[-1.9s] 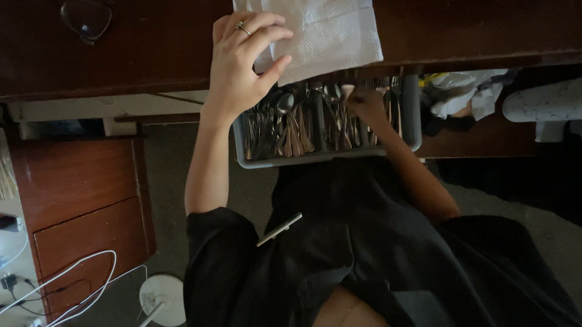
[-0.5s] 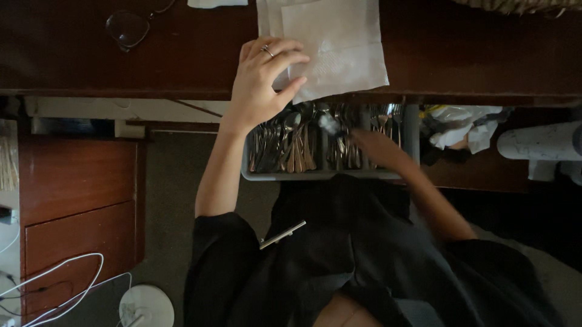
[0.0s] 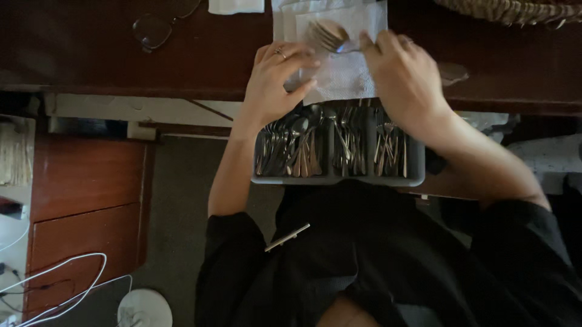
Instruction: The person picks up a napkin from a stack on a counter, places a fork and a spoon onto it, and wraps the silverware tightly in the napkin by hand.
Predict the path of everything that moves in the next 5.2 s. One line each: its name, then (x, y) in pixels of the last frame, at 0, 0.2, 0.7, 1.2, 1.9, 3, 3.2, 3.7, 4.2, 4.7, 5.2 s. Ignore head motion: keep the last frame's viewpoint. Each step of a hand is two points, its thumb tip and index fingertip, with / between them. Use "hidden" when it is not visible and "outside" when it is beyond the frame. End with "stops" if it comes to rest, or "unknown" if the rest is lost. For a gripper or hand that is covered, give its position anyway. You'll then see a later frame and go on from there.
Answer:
white paper napkin: (335, 60) (335, 60) (328, 52) (330, 52) (331, 51) (345, 34) (346, 32) (330, 42) (326, 59) (323, 57) (314, 60)
metal fork and spoon: (355, 48) (348, 43) (348, 42) (346, 44) (337, 47) (433, 82) (434, 80) (429, 84) (371, 70) (368, 67) (375, 76)
left hand: (313, 82)/(314, 65) (311, 81)/(312, 65) (304, 14)/outside (311, 7)/outside (302, 6)/outside (335, 43)/outside (317, 36)/outside (312, 38)/(296, 31) (309, 43)/(296, 36) (306, 40)/(297, 37) (305, 29)/(299, 32)
right hand: (382, 59)/(366, 29) (377, 60)/(357, 28) (366, 63)/(354, 41) (364, 63)/(355, 43) (365, 65)/(350, 45) (364, 64)/(350, 46) (356, 63)/(345, 42) (351, 68)/(337, 48) unknown

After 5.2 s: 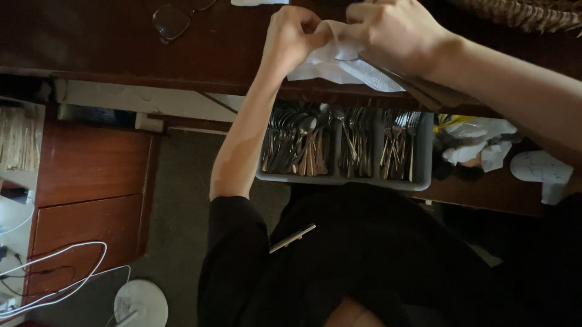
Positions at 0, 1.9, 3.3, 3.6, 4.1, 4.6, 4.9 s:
white paper napkin: (335, 60) (341, 56) (348, 57) (348, 62) (350, 64) (364, 112) (367, 152)
metal fork and spoon: (396, 80) (387, 68) (394, 77) (383, 90) (382, 95) (435, 132) (433, 149)
left hand: (327, 28)/(321, 31) (327, 31)/(318, 29) (326, 29)/(323, 22) (326, 27)/(323, 23) (341, 51)/(331, 14) (270, 72)/(280, 62) (337, 123)/(357, 111)
right hand: (352, 47)/(347, 40) (327, 24)/(331, 12) unknown

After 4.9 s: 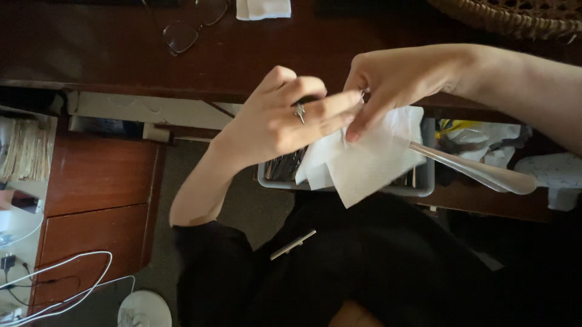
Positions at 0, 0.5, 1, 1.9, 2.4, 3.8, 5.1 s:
white paper napkin: (366, 156) (371, 162) (376, 155) (355, 128) (339, 72) (336, 73) (345, 85)
metal fork and spoon: (432, 153) (431, 160) (423, 168) (406, 134) (426, 74) (424, 78) (389, 76)
left hand: (335, 128)/(353, 116) (331, 151)/(339, 142) (331, 155)/(329, 141) (316, 123)/(299, 118) (316, 91)/(300, 102) (318, 92)/(296, 113) (311, 93)/(295, 116)
right hand: (358, 136)/(371, 128) (347, 155)/(362, 148) (343, 151)/(352, 143) (351, 101)/(334, 81) (334, 105)/(328, 82) (329, 105)/(326, 91) (346, 65)/(342, 34)

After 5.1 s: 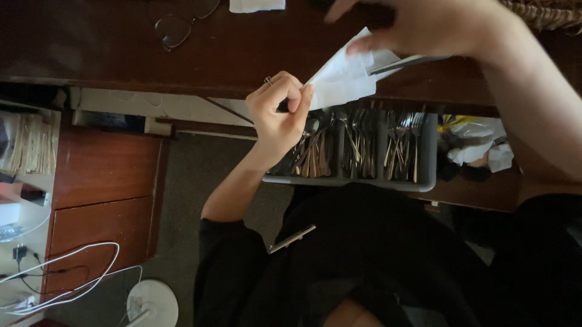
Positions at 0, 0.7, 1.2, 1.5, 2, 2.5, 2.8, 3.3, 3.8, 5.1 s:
white paper napkin: (346, 76) (329, 85) (345, 102) (346, 127) (328, 120) (329, 107) (327, 109) (328, 112) (324, 111) (332, 179)
metal fork and spoon: (391, 66) (429, 46) (404, 106) (428, 134) (435, 108) (433, 87) (428, 93) (427, 98) (410, 96) (411, 203)
left hand: (311, 84)/(294, 108) (306, 77)/(287, 98) (299, 99)/(281, 121) (305, 121)/(272, 141) (303, 107)/(281, 127) (310, 95)/(281, 107) (310, 96)/(283, 109) (312, 98)/(283, 112) (311, 104)/(285, 124) (312, 190)/(275, 192)
right hand: (346, 55)/(343, 23) (345, 75)/(337, 70) (394, 74)/(371, 20) (374, 158)/(322, 110) (367, 136)/(338, 116) (342, 127)/(336, 102) (351, 112)/(332, 109) (340, 123)/(330, 115) (333, 127)/(343, 114) (354, 160)/(372, 196)

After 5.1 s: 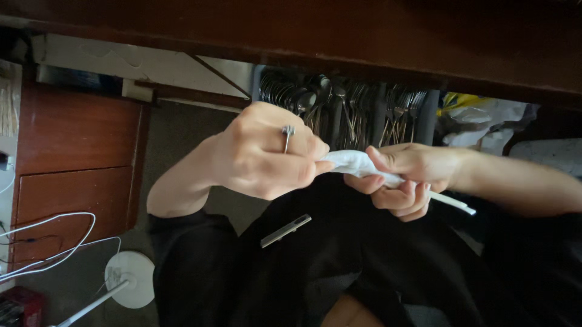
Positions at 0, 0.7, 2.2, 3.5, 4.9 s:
white paper napkin: (350, 163) (376, 81) (385, 92) (375, 70) (404, 21)
metal fork and spoon: (436, 196) (370, 133) (379, 129) (357, 152) (357, 127)
left hand: (331, 172)/(290, 171) (377, 175)/(380, 152) (358, 165)/(366, 191) (346, 157)/(352, 169) (344, 131)/(339, 152)
right hand: (373, 143)/(387, 184) (381, 124)/(364, 125) (388, 127)/(378, 143) (380, 97)/(368, 117) (402, 62)/(383, 86)

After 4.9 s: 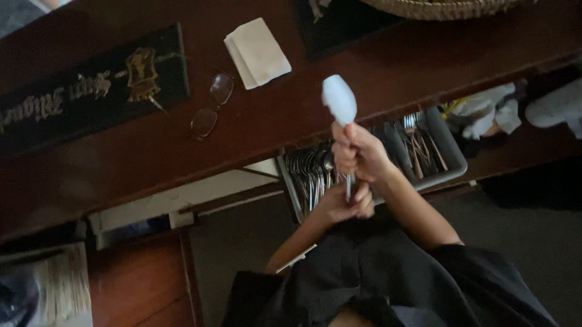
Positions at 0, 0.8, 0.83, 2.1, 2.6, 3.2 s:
white paper napkin: (339, 100) (325, 124) (323, 125) (363, 128) (343, 109) (361, 81)
metal fork and spoon: (348, 182) (340, 181) (340, 181) (357, 195) (346, 191) (350, 164)
left hand: (342, 188)/(347, 205) (343, 177)/(336, 199) (342, 178)/(335, 200) (346, 192)/(347, 215) (349, 197)/(347, 210) (339, 158)/(354, 174)
right hand: (353, 125)/(349, 146) (337, 137)/(338, 159) (338, 137)/(339, 159) (362, 147)/(352, 166) (358, 134)/(353, 157) (355, 112)/(347, 131)

